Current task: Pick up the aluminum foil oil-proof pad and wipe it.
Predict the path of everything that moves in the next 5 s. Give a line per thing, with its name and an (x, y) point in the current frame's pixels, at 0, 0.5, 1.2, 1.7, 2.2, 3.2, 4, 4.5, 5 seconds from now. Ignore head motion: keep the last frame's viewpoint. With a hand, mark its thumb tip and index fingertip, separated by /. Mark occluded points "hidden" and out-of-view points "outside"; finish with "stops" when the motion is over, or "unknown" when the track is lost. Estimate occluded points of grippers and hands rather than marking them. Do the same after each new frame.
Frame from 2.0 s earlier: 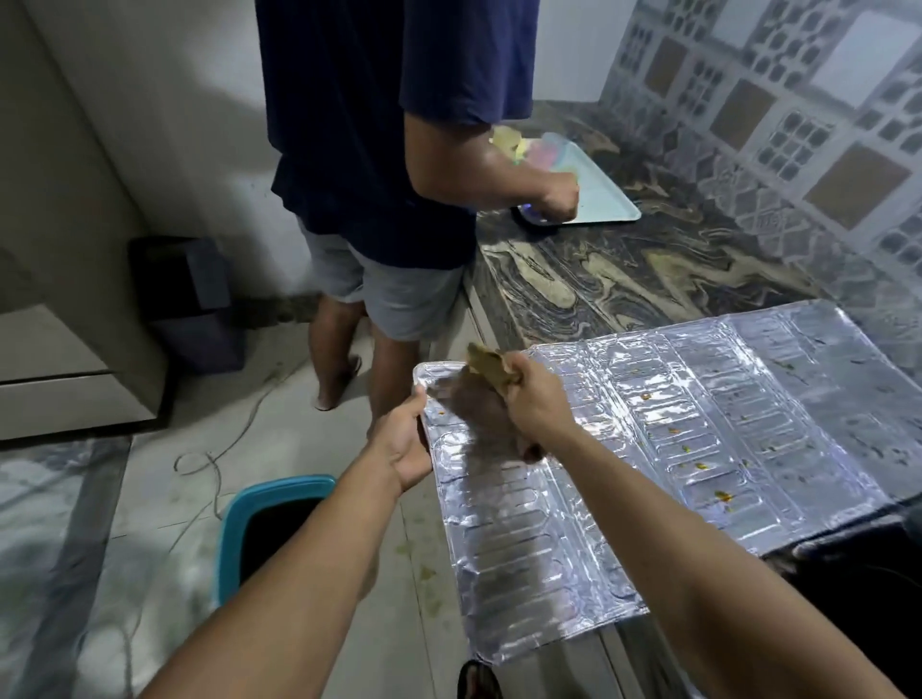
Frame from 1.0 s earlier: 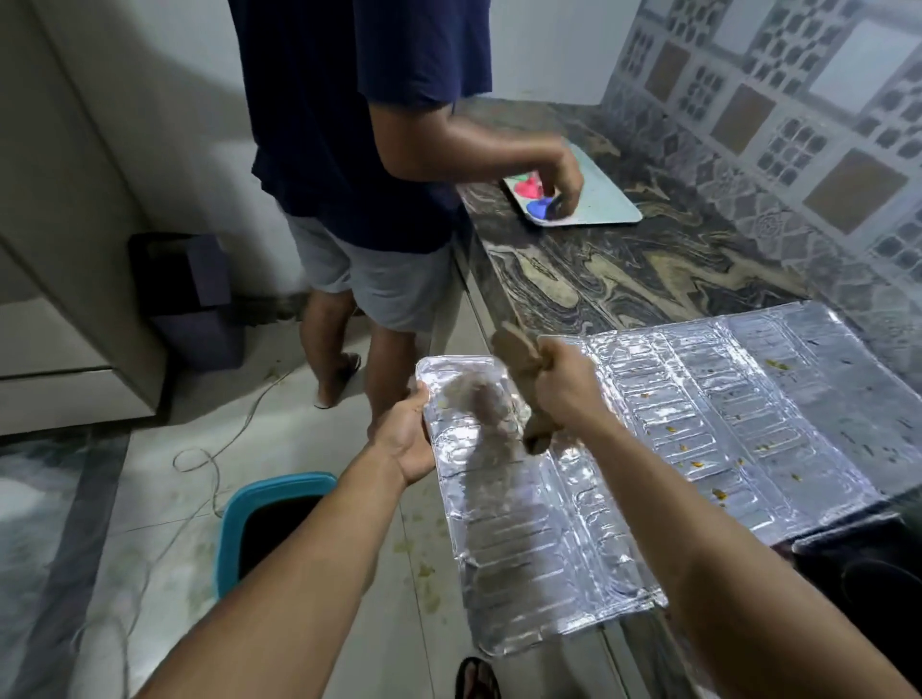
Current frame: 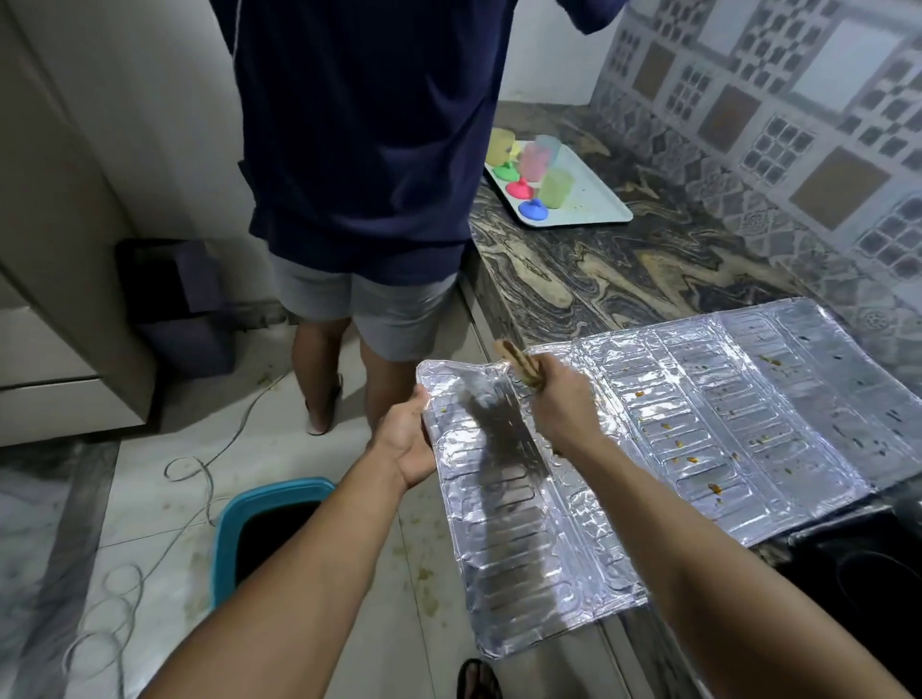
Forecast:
silver aluminum foil oil-proof pad: (653, 435) (649, 438) (653, 440) (658, 443) (661, 447) (646, 426) (651, 422) (660, 415) (668, 415)
brown wiping cloth: (521, 366) (456, 399) (525, 373) (537, 399) (549, 448) (584, 453) (629, 408) (617, 367) (575, 346)
left hand: (427, 387)/(466, 395) (402, 372)/(464, 387) (417, 366)/(471, 381) (440, 381)/(466, 401) (438, 442)/(433, 427) (555, 452)/(563, 400) (564, 435)/(555, 390) (551, 407)/(552, 398) (551, 396)/(552, 391)
right hand: (534, 379)/(524, 374) (481, 426)/(444, 392) (518, 370)/(508, 366) (551, 400)/(529, 378) (563, 471)/(547, 437) (609, 485)/(583, 451) (644, 432)/(637, 412) (632, 384)/(617, 370) (588, 358)/(572, 339)

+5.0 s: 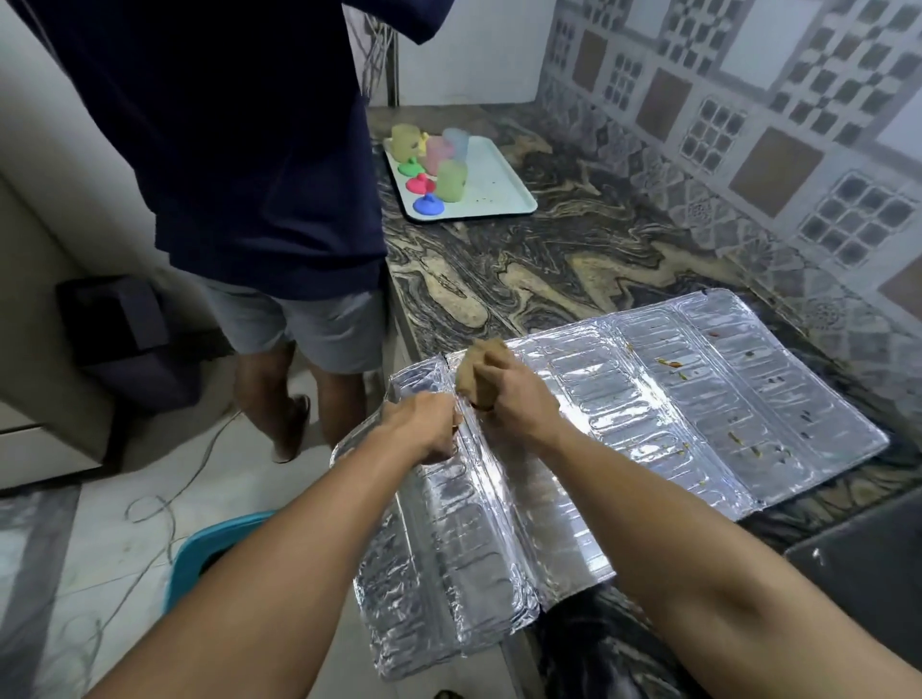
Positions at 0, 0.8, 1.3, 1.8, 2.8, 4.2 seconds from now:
silver aluminum foil oil-proof pad: (569, 447) (556, 445) (551, 448) (538, 445) (508, 438) (492, 439)
brown wiping cloth: (480, 372) (616, 403) (607, 451) (524, 510) (549, 497) (535, 381)
left hand: (440, 434)/(445, 428) (482, 467)/(448, 452) (507, 468)/(491, 415) (495, 469)/(483, 397) (471, 445)/(450, 411) (481, 478)/(465, 390)
right hand: (492, 384)/(478, 364) (624, 421)/(627, 407) (598, 474)/(590, 466) (500, 532)/(502, 488) (529, 509)/(553, 498) (553, 401)/(542, 369)

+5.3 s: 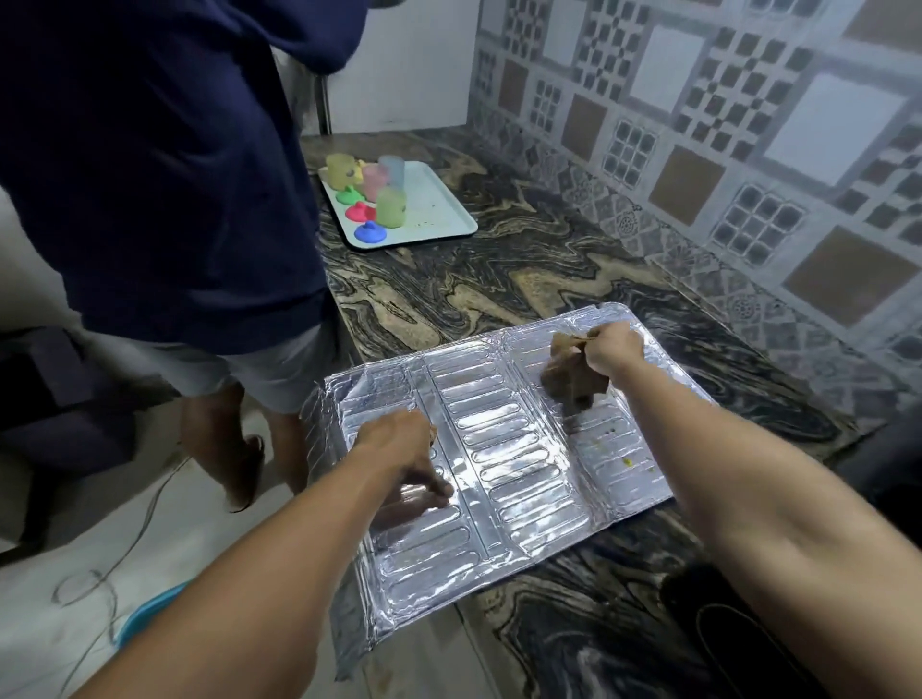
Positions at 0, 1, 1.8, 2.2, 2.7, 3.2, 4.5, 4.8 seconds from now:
silver aluminum foil oil-proof pad: (454, 461) (457, 474) (447, 468) (447, 464) (449, 467) (444, 469) (429, 483) (432, 475)
brown wiping cloth: (576, 366) (524, 407) (447, 355) (570, 354) (547, 345) (512, 402) (621, 458) (623, 455)
left hand: (454, 492)/(416, 455) (476, 486)/(437, 394) (473, 488)/(434, 396) (474, 487)/(435, 400) (477, 490)/(434, 407) (476, 485)/(433, 398) (457, 492)/(433, 439) (512, 489)/(498, 398)
right hand: (595, 347)/(590, 349) (510, 422)/(517, 382) (448, 375)/(436, 348) (551, 358)/(561, 336) (564, 361)/(563, 350) (521, 434)/(494, 405) (591, 448)/(606, 421) (592, 450)/(608, 412)

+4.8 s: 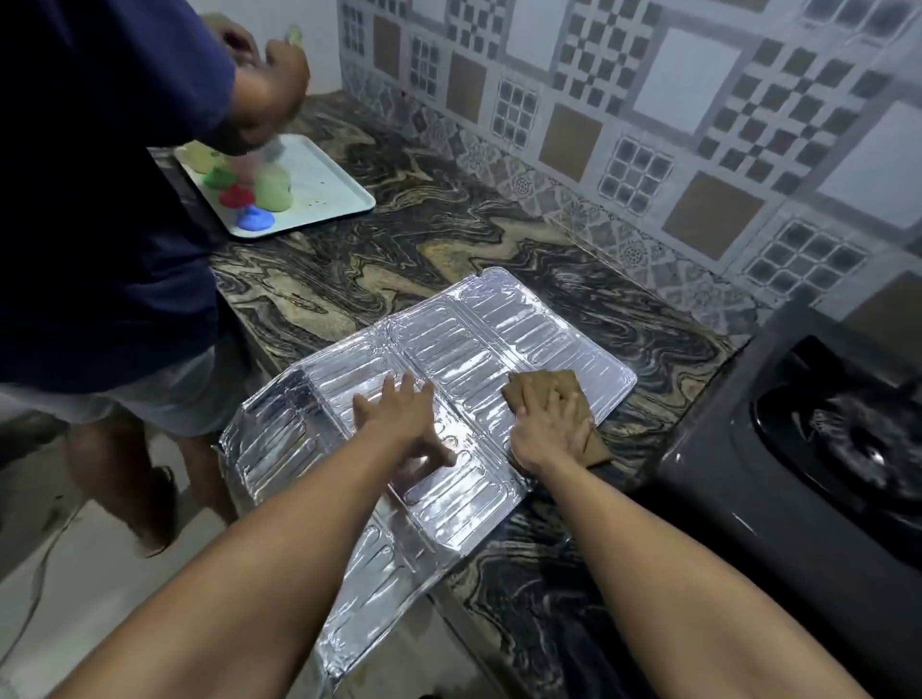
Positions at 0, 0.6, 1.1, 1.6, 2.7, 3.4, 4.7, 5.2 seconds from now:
brown wiping cloth: (553, 408) (566, 379) (492, 391) (497, 351) (430, 325) (574, 342) (524, 470) (601, 389)
right hand: (525, 409)/(534, 370) (561, 348)/(569, 352) (550, 331)/(541, 321) (474, 352)/(475, 329) (415, 356)/(398, 329) (532, 336)/(548, 318) (530, 451)/(518, 441) (556, 394)/(565, 391)

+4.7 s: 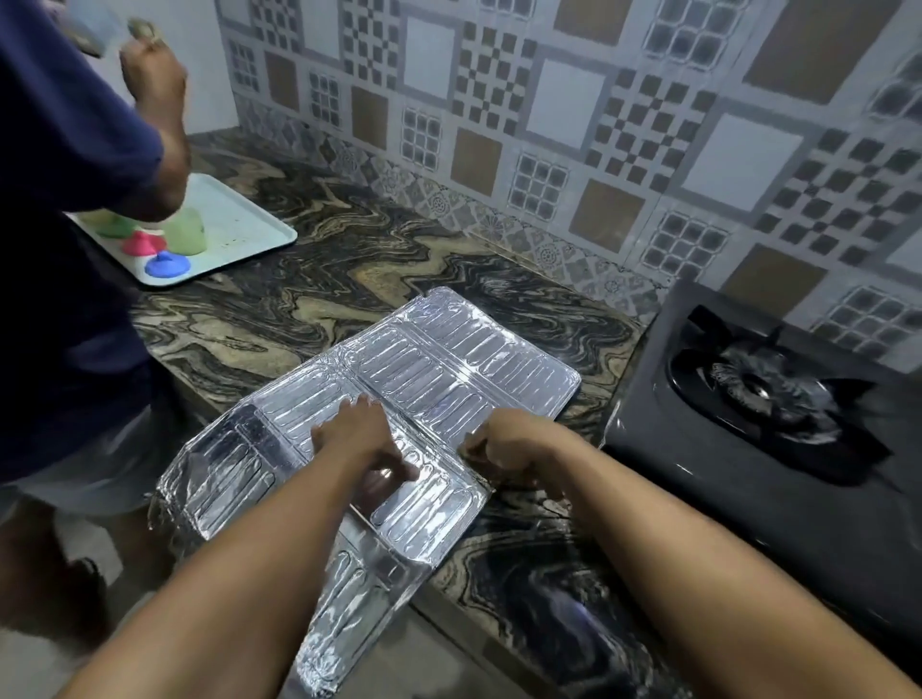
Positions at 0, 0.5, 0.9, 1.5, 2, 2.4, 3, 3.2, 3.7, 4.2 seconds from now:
silver aluminum foil oil-proof pad: (331, 483) (334, 480) (336, 479) (334, 479) (326, 480) (326, 492) (359, 494) (359, 494) (368, 503) (343, 469)
brown wiping cloth: (490, 464) (543, 379) (543, 376) (487, 469) (430, 484) (444, 578) (586, 544) (604, 591) (659, 629) (560, 607)
left hand: (425, 479)/(374, 411) (422, 479)/(375, 403) (423, 475)/(374, 398) (425, 473)/(377, 404) (376, 469)/(367, 459) (369, 478)/(366, 447) (496, 493)/(500, 557) (560, 527)/(586, 601) (556, 602)/(550, 617) (390, 549)/(399, 543)
right hand: (492, 446)/(479, 439) (504, 391)/(512, 387) (530, 353)/(541, 349) (516, 471)/(479, 475) (455, 500)/(439, 502) (482, 563)/(450, 563) (585, 517)/(565, 496) (585, 546)/(572, 520) (664, 573)/(651, 575) (580, 569)/(573, 531)

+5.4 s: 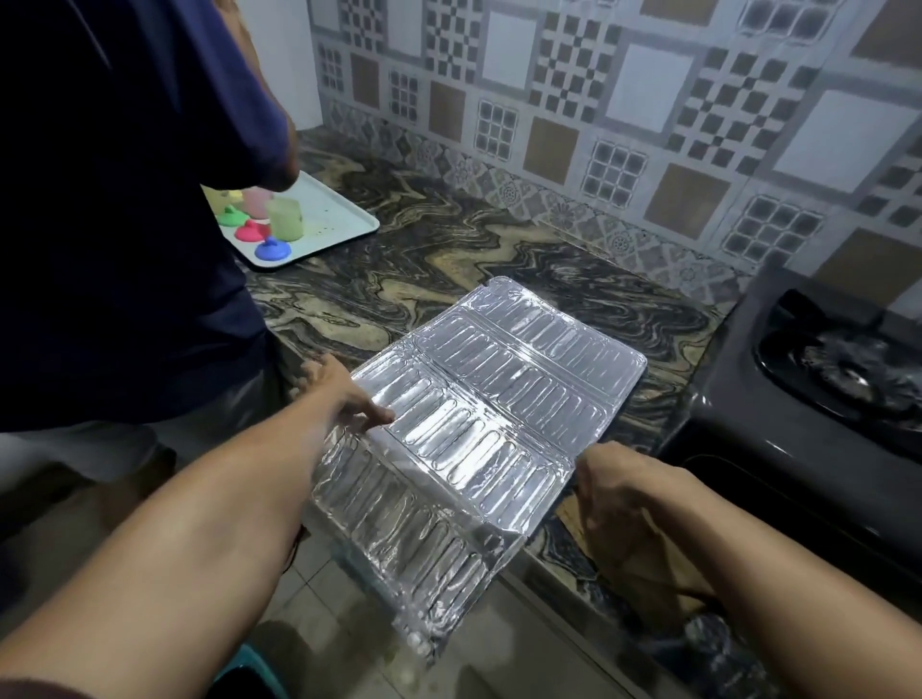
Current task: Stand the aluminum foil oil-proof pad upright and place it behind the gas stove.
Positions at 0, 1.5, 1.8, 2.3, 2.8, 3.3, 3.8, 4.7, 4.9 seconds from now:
silver aluminum foil oil-proof pad: (439, 440) (463, 401) (466, 401) (472, 400) (473, 399) (492, 390) (522, 330) (535, 308) (545, 305)
brown wiping cloth: (634, 555) (665, 512) stops
left hand: (397, 418)/(319, 360) (447, 331)/(427, 313) (446, 335)/(427, 317) (454, 333)/(434, 319) (463, 334)/(445, 322) (492, 302)/(469, 286) (476, 290)/(456, 266) (494, 231)/(480, 234) (498, 238)/(493, 227)
right hand: (591, 515)/(592, 498) (665, 192)/(649, 188) (673, 201)/(652, 184) (666, 194)/(677, 187) (669, 195)/(672, 190) (637, 232)/(592, 166) (642, 178)/(638, 169) (714, 142)/(705, 127) (718, 147)/(712, 136)

